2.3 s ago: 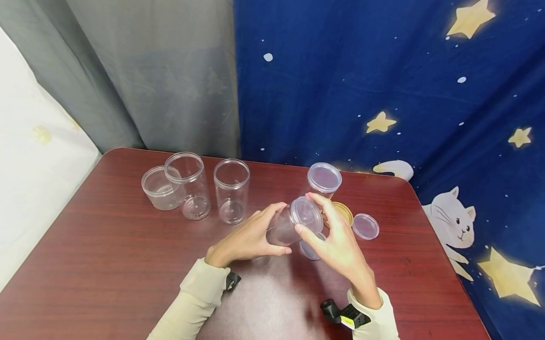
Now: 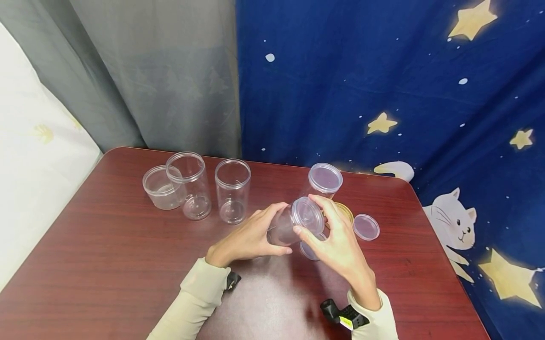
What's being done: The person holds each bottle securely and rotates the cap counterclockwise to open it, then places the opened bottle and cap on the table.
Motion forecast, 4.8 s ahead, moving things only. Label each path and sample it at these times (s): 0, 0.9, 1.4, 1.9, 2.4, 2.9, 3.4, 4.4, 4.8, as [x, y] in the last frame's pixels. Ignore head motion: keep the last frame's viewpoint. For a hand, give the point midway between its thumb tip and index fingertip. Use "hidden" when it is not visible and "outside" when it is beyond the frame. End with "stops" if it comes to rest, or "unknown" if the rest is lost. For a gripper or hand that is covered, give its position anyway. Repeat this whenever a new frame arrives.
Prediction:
clear plastic jar: [286, 225] [286, 225] [286, 219] [285, 210] [277, 201] [270, 196] [265, 193] [260, 196] [261, 197]
clear plastic screw lid: [308, 215] [311, 215] [314, 215] [320, 213] [329, 211] [341, 213] [348, 217] [353, 222] [354, 224]
tall clear plastic jar: [232, 191] [232, 191] [232, 191] [232, 191] [230, 189] [226, 187] [223, 186] stops
left hand: [284, 229] [284, 228] [284, 223] [279, 213] [270, 203] [264, 197] [258, 194] [253, 189] [260, 189]
right hand: [298, 214] [300, 212] [303, 212] [310, 210] [320, 210] [333, 209] [339, 214] [346, 220] [346, 222]

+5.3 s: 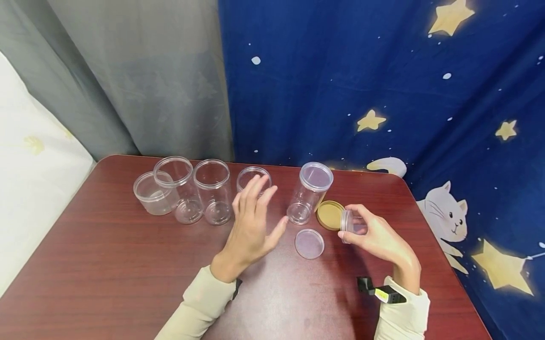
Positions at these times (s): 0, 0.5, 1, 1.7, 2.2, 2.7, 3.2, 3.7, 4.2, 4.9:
clear plastic screw lid: [346, 225] [346, 230] [346, 230] [345, 233] [343, 237] [340, 241] [342, 244] [341, 245] stops
clear purplish screw lid: [316, 176] [316, 176] [316, 176] [316, 176] [316, 177] [316, 176] [312, 174] [304, 176] [308, 179] [312, 185]
left hand: [276, 204] [298, 214] [298, 207] [301, 196] [303, 195] [303, 193] [300, 193] [292, 195] [294, 198] [296, 205]
right hand: [338, 222] [337, 226] [337, 227] [336, 230] [336, 236] [335, 241] [337, 243] [337, 247] [334, 251] [332, 250]

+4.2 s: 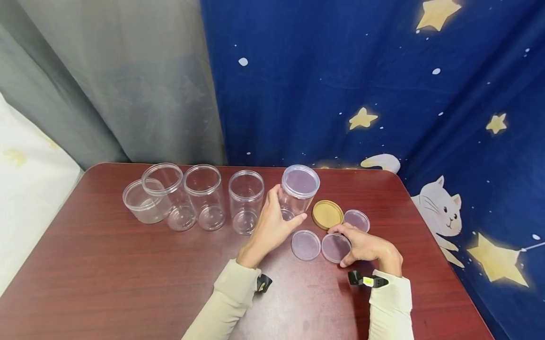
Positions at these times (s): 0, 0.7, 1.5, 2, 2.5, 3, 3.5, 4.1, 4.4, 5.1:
clear plastic jar: [295, 196] [298, 202] [306, 208] [308, 210] stops
clear purplish screw lid: [301, 180] [305, 186] [316, 196] [320, 199] [320, 201] stops
left hand: [288, 200] [290, 207] [298, 210] [299, 211] stops
right hand: [331, 252] [328, 251] [333, 190] [313, 196] [307, 197] [307, 197] [306, 200] stops

